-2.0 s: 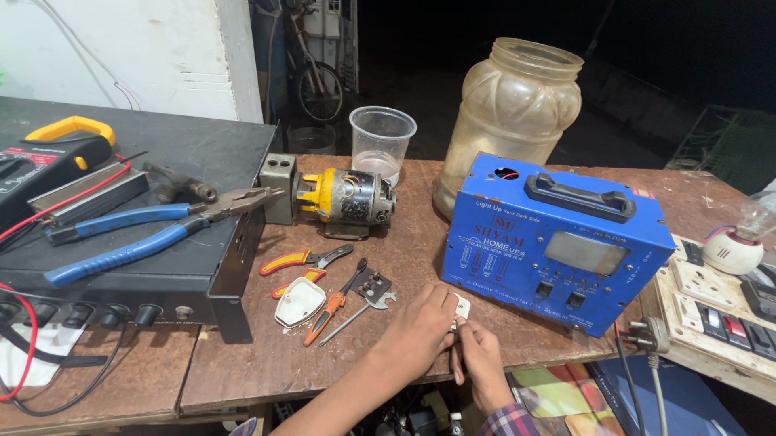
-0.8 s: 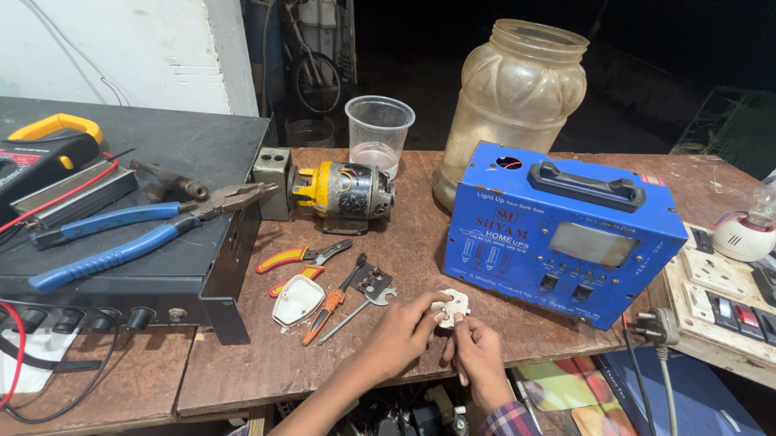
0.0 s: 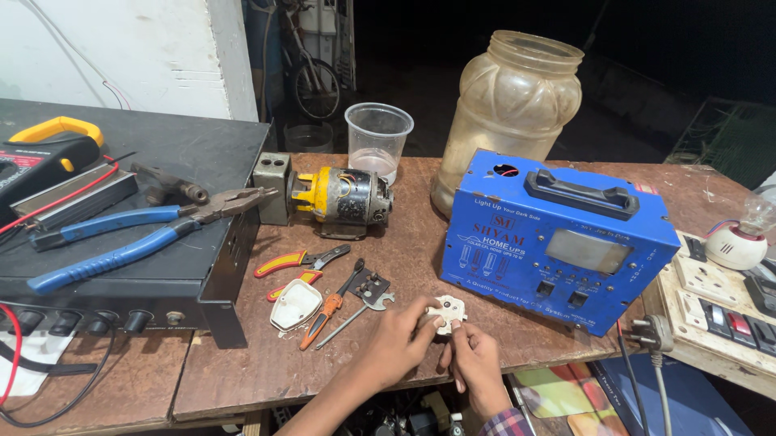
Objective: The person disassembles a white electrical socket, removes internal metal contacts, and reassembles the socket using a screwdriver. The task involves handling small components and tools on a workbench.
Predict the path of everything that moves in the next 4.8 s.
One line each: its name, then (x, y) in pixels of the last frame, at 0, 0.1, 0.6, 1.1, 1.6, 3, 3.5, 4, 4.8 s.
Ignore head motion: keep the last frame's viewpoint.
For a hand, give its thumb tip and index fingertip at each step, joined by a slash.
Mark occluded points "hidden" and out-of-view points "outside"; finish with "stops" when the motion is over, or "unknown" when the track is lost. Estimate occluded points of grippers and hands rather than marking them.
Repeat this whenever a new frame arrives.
left hand: (435, 320)/(431, 313) (437, 318)/(431, 316) (438, 323)/(431, 317) (430, 335)/(437, 316) (428, 330)/(429, 314) (437, 325)/(429, 316) (438, 324)/(429, 321) (440, 321)/(424, 323) (435, 326)/(426, 324)

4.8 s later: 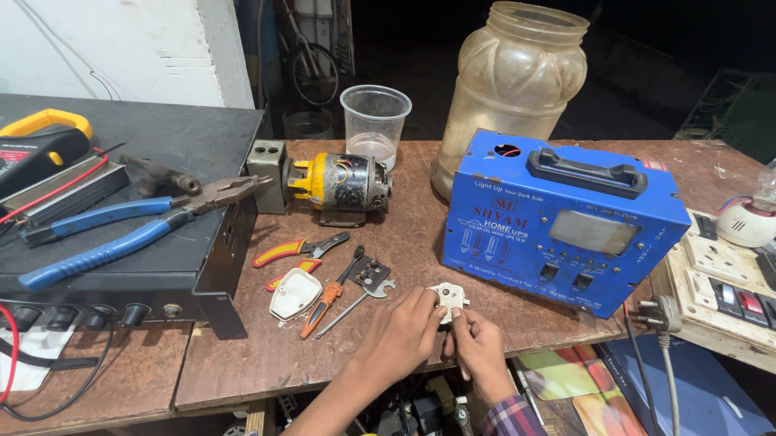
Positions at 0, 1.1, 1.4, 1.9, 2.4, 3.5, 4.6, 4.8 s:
white plastic plug base: (447, 300) (445, 300) (447, 299) (450, 299) (454, 296) (454, 298) (414, 265) (416, 262)
left hand: (439, 310)/(431, 308) (428, 296)/(416, 290) (432, 308)/(429, 299) (424, 310)/(433, 301) (425, 315)/(438, 302) (423, 325)/(440, 305) (394, 285)/(408, 270) (398, 280)/(408, 266)
right hand: (455, 311)/(442, 324) (458, 309)/(446, 328) (461, 309)/(449, 328) (470, 305)/(460, 320) (478, 303)/(463, 313) (479, 295)/(454, 303) (456, 309)/(451, 289) (459, 307)/(453, 295)

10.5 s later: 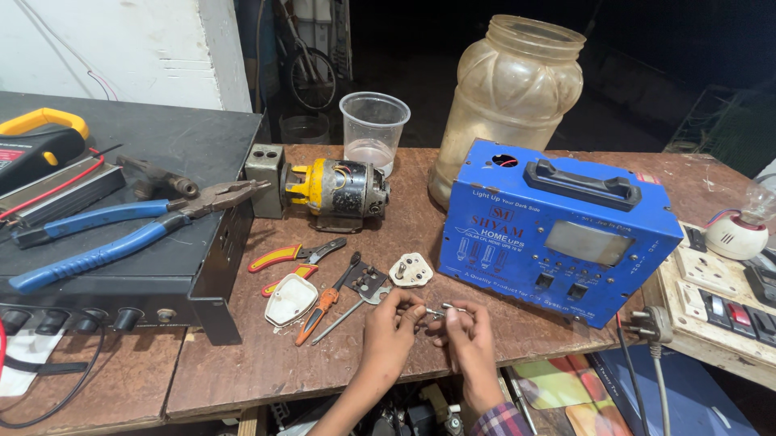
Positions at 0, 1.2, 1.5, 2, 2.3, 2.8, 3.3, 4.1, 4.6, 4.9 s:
white plastic plug base: (411, 270) (411, 270) (411, 270) (411, 270) (411, 270) (411, 270) (411, 270) (413, 269) (423, 271) (452, 283)
small metal plug pin: (434, 312) (432, 311) (433, 313) (432, 315) (433, 313) (453, 309) (455, 317) (449, 314) (449, 314) hidden
left hand: (422, 309)/(418, 306) (420, 308)/(417, 308) (419, 308)/(417, 308) (420, 308)/(417, 308) (420, 309)/(417, 308) (440, 308)/(437, 302) (437, 314)/(440, 309) (403, 298)/(407, 260) (403, 295)/(410, 272) (425, 304)/(436, 280)
right hand: (455, 312)/(452, 308) (455, 316)/(448, 311) (458, 312)/(445, 312) (439, 317)/(438, 311) (468, 308)/(445, 308) (492, 317)/(466, 319) (510, 323)/(477, 324) (500, 319)/(472, 325) (467, 308)/(448, 320) (461, 302)/(450, 307)

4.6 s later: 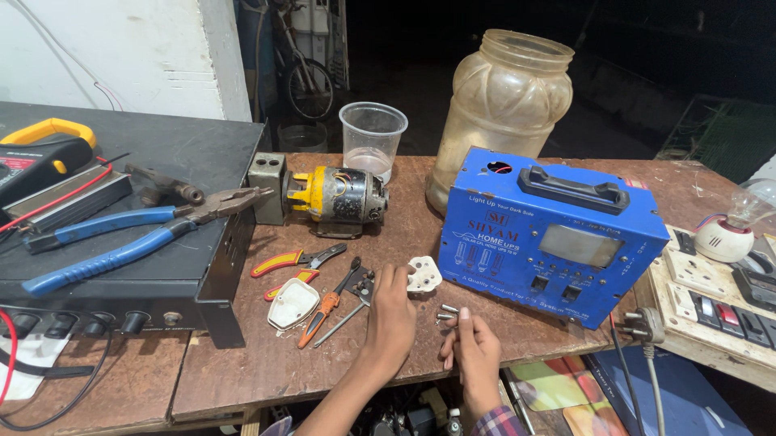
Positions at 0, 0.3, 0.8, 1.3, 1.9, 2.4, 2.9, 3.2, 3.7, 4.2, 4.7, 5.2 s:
white plastic plug base: (422, 275) (451, 287) (469, 302) (471, 306) (467, 308) (462, 309) stops
left hand: (402, 299)/(409, 276) (425, 308)/(435, 284) (437, 327)/(452, 301) (436, 318)/(446, 306) (436, 326)/(446, 306) (446, 314)/(432, 314) (437, 323)/(433, 307) (433, 325)/(434, 311) (423, 320)/(434, 305) (426, 300)/(420, 272) (427, 325)/(437, 307) (428, 324)/(435, 308)
right hand: (465, 312)/(447, 324) (460, 306)/(449, 311) (455, 315)/(452, 311) (457, 320)/(455, 314) (452, 323)/(449, 316) stops

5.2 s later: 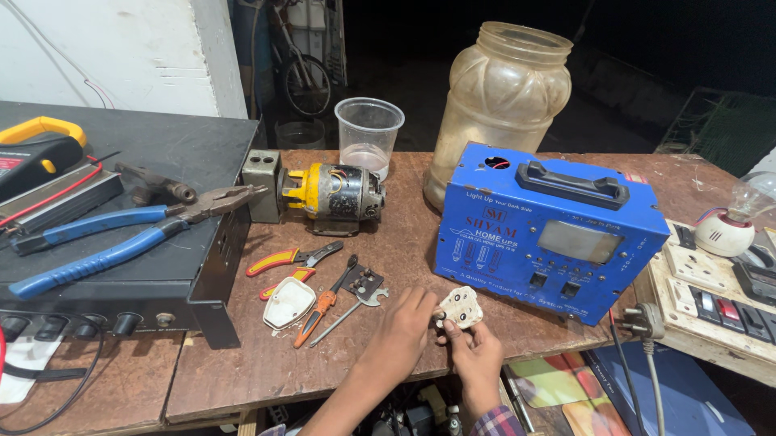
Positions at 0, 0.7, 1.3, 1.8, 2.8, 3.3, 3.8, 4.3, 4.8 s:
left hand: (427, 321)/(435, 305) (427, 326)/(439, 296) (423, 321)/(433, 300) (423, 314)/(422, 304) (434, 306)/(420, 308) (436, 307)/(421, 309) (437, 308)/(421, 307) (433, 301)/(417, 310) (404, 304)/(404, 293)

